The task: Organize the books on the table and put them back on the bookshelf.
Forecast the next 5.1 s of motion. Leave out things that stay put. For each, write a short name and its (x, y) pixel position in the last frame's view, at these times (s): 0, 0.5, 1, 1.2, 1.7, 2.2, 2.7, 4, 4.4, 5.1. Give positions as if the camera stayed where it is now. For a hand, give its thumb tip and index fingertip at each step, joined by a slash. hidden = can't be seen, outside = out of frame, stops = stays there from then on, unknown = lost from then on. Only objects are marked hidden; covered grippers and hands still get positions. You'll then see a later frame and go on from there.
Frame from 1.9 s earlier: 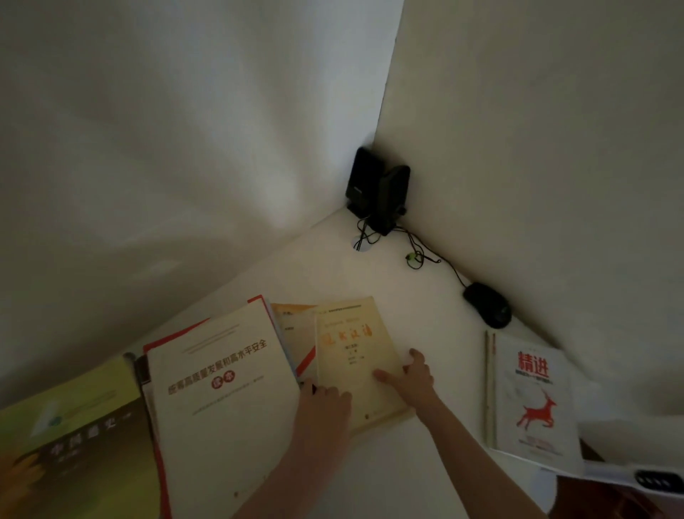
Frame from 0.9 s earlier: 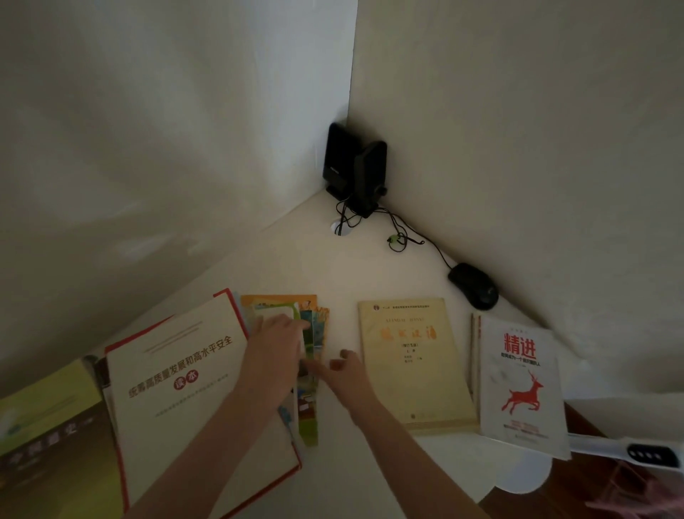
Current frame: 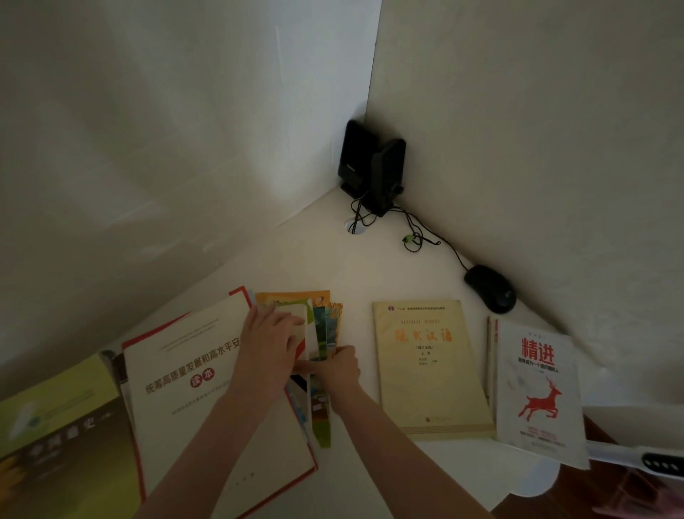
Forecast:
cream education textbook with red stripe: (297, 353) (299, 353) (360, 369) (391, 368) (407, 371) (392, 368) (322, 360) (102, 468) (82, 471) (91, 423)
stack of storybooks with green cover: (320, 369) (321, 367) (409, 349) (441, 342) (459, 344) (448, 353) (448, 353) (448, 353) (448, 353) (416, 360)
orange children's books with sunflower cover: (307, 299) (308, 295) (398, 266) (420, 260) (415, 278) (417, 294) stops
left hand: (294, 322)/(304, 306) (299, 334)/(299, 294) (294, 345)/(290, 317) (330, 342)/(321, 320) (377, 347)/(358, 338) (360, 339)/(349, 323) (257, 334)/(244, 320) outside (76, 416)/(51, 378) (406, 368)/(397, 339)
right hand: (280, 359)/(325, 356) (287, 367)/(316, 356) (380, 341)/(411, 329) (411, 342)/(441, 325) (435, 344)/(441, 334) (401, 341)/(436, 297) (337, 330)/(334, 292) (100, 459)/(90, 401) (127, 428)/(138, 377) (433, 365)/(476, 342)

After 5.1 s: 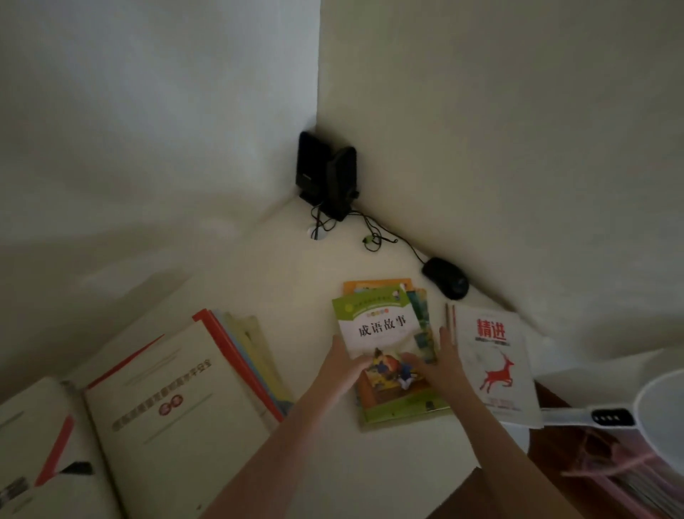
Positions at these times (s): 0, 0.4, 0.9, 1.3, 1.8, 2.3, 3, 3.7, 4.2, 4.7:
stack of storybooks with green cover: (387, 353) (389, 359) (423, 353) (406, 339) (408, 336) (323, 311) hidden hidden hidden hidden
left hand: (375, 358)/(364, 333) (377, 354)/(371, 326) (422, 349)/(407, 323) (402, 332)/(376, 295) (388, 342)/(369, 297) (294, 316)/(260, 262) unknown
right hand: (400, 353)/(437, 327) (405, 374)/(432, 350) (422, 364)/(460, 319) (411, 348)/(444, 326) (419, 352)/(460, 315) (344, 321)/(352, 256) unknown

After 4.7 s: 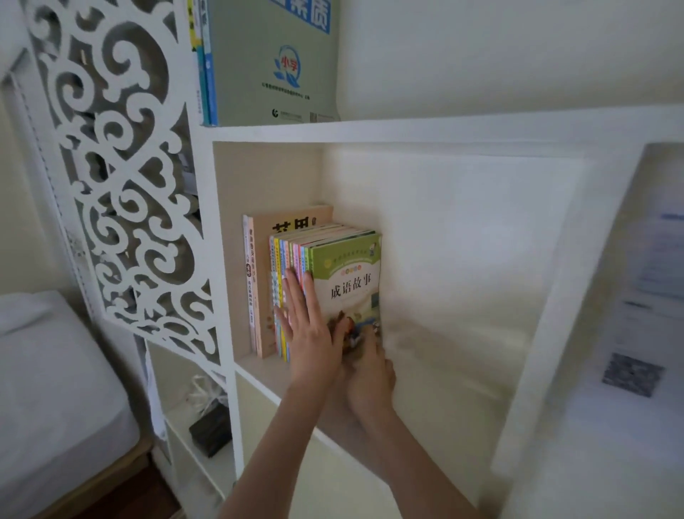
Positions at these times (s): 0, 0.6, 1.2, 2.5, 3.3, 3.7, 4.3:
left hand: (344, 313)/(298, 273) outside unknown
right hand: (347, 355)/(370, 322) outside unknown

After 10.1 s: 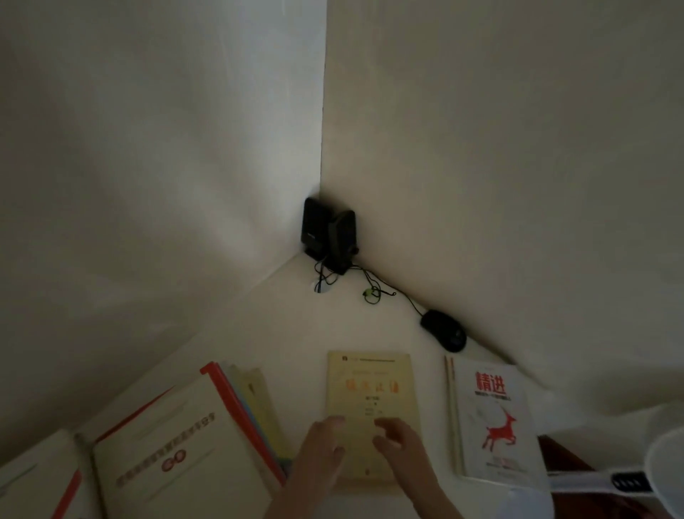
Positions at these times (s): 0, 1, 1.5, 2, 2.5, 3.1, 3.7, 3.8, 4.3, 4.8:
pale yellow Modern Chinese textbooks: (372, 412) (379, 405) (390, 409) (214, 444) outside outside outside outside outside outside
left hand: (339, 441)/(343, 414) (340, 427)/(331, 399) (351, 433)/(344, 413) (146, 453)/(116, 441) outside outside outside outside outside outside/(170, 480)
right hand: (370, 441)/(374, 425) (389, 404)/(404, 377) unknown

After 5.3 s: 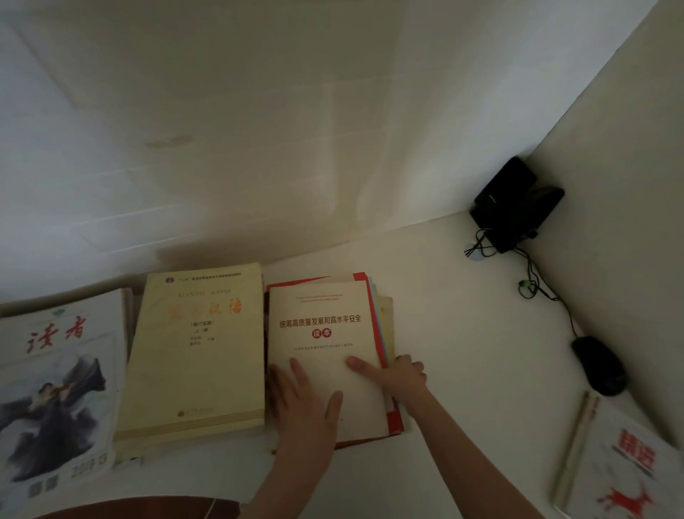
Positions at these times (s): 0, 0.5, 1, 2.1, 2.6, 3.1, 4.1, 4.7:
book stack topped by white book with red title: (329, 362) (348, 363) (357, 361) (481, 364) (503, 358) stops
left hand: (334, 379)/(284, 359) (342, 408)/(308, 388) (334, 385)/(301, 353) (417, 340)/(411, 349) (458, 369)/(423, 328) (480, 379)/(452, 326) (462, 366)/(424, 328) (466, 354)/(422, 334)
right hand: (347, 358)/(394, 362) (353, 363)/(401, 365) (361, 386)/(374, 380) (481, 403)/(489, 400) (501, 401)/(500, 379) (510, 403)/(505, 385) (518, 399)/(518, 373) (504, 411)/(533, 356)

